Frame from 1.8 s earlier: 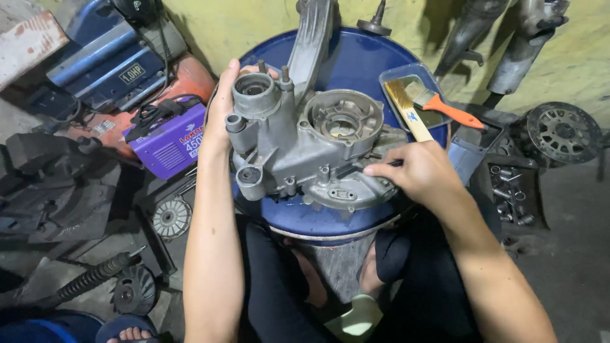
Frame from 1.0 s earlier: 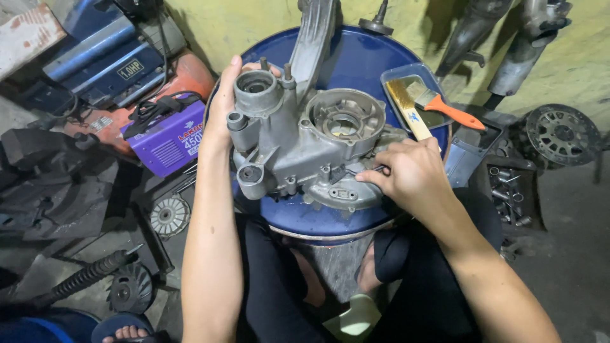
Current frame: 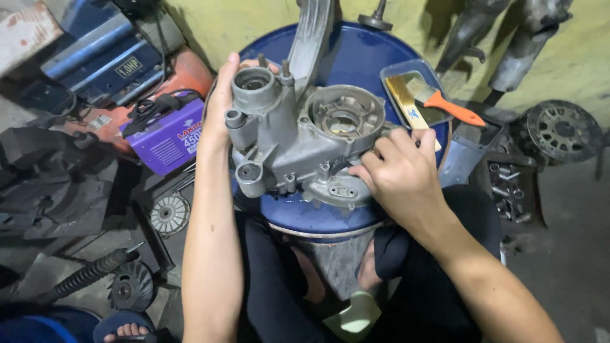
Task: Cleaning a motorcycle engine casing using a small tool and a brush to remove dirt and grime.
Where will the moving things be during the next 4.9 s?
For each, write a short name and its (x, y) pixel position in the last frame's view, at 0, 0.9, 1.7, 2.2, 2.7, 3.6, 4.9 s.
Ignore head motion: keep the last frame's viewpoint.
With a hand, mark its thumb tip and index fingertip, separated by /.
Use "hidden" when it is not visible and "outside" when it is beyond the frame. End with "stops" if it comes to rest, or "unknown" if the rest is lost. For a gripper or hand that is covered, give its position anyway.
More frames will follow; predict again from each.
small dark metal scraper tool: (347, 166) (346, 170) (361, 162) (358, 161) (381, 154) stops
right hand: (348, 167)/(377, 171) (348, 176)/(372, 172) (354, 170)/(380, 158) (349, 166)/(385, 167) (377, 161)/(398, 151) (376, 160)/(401, 155) (375, 163)/(396, 153)

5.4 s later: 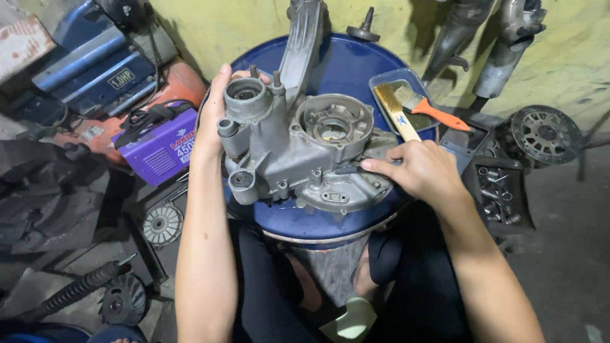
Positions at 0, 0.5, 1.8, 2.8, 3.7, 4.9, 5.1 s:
small dark metal scraper tool: (360, 164) (371, 175) (351, 178) (378, 184) (385, 184) (344, 186) (356, 188)
right hand: (362, 164)/(391, 181) (373, 170)/(407, 188) (350, 180)/(375, 176) (380, 184)/(414, 191) (375, 186)/(407, 202) (345, 186)/(373, 193) (360, 191)/(399, 192)

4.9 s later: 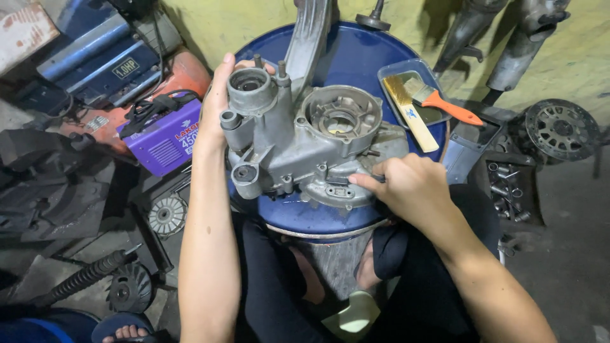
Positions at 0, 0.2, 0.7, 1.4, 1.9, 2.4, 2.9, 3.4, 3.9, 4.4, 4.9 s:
small dark metal scraper tool: (351, 180) (362, 182) (353, 177) (358, 179) (348, 182) (348, 165) (386, 114) (411, 79) (404, 82) (409, 89) (409, 89)
orange-handled paintbrush: (440, 104) (440, 104) (440, 104) (440, 104) (440, 104) (440, 104) (440, 104) (439, 104) (438, 104) (437, 104) (452, 79)
left hand: (232, 55)/(272, 74) (230, 56)/(261, 72) (232, 56)/(271, 73) (230, 54)/(270, 73) (230, 54)/(269, 73) (231, 56)/(268, 75) (229, 54)/(270, 68) (226, 53)/(259, 66) (227, 55)/(268, 68) stops
right hand: (352, 181)/(380, 188) (367, 185)/(408, 187) (354, 176)/(390, 195) (360, 179)/(396, 183) (352, 183)/(375, 177) (352, 165)/(384, 175) (455, 103)/(456, 105) (423, 90)/(425, 82) (411, 92)/(412, 89) (444, 114)/(465, 102) (460, 78)/(471, 66)

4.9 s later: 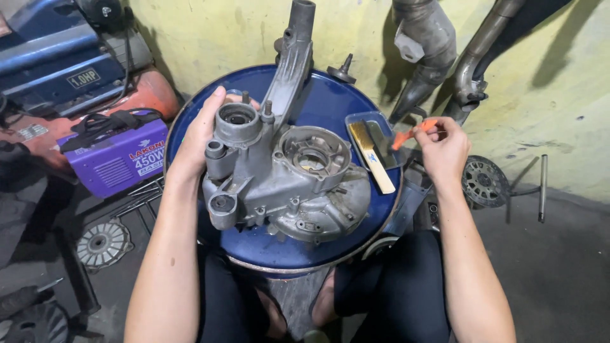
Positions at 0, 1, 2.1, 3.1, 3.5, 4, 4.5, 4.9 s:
orange-handled paintbrush: (410, 134) (417, 130) (417, 140) (424, 136) (431, 129) (430, 137) stops
right hand: (417, 134)/(425, 126) (409, 134)/(413, 130) (413, 140)/(415, 132) (424, 139)/(428, 126) (434, 129)/(442, 120) (431, 125)/(440, 133) (439, 122)/(449, 131) (435, 122)/(447, 129)

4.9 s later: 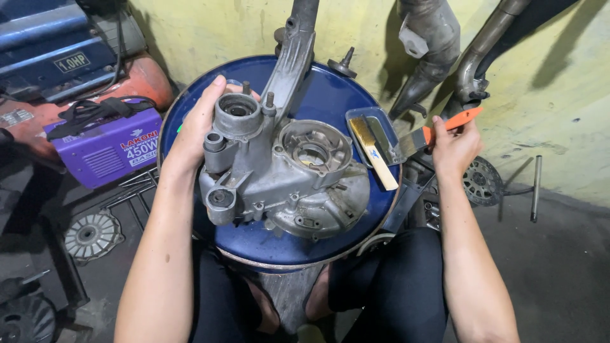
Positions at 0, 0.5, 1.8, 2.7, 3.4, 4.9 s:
orange-handled paintbrush: (434, 132) (427, 133) (430, 129) (431, 119) (323, 159) (309, 178)
left hand: (222, 78)/(257, 97) (221, 78)/(258, 98) (220, 78)/(257, 96) (223, 79)/(248, 98) (201, 75)/(238, 89) (206, 103)/(214, 104)
right hand: (437, 120)/(448, 128) (428, 129)/(441, 123) (434, 127)/(447, 116) (440, 106)/(447, 116) (323, 155)/(330, 154) (303, 173)/(312, 177)

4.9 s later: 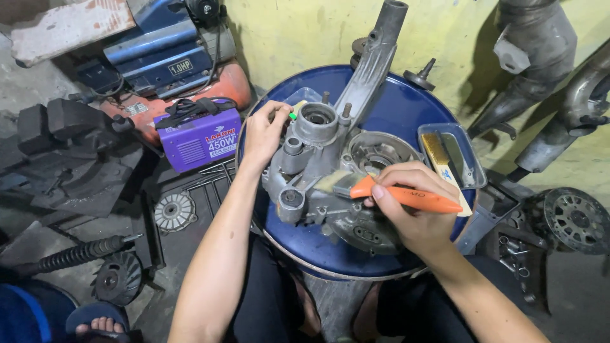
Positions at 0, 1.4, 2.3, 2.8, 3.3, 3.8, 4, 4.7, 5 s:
orange-handled paintbrush: (379, 190) (393, 181) (387, 183) (390, 163) (376, 205) (377, 192) (373, 207) (353, 204) (358, 207)
right hand: (374, 184)/(383, 189) (387, 172)/(395, 176) (379, 178)/(385, 178) (386, 161)/(390, 162) (369, 199)/(371, 198) (372, 195)/(377, 189) (368, 208)/(368, 201) (348, 222)/(346, 210) (356, 220)/(357, 208)

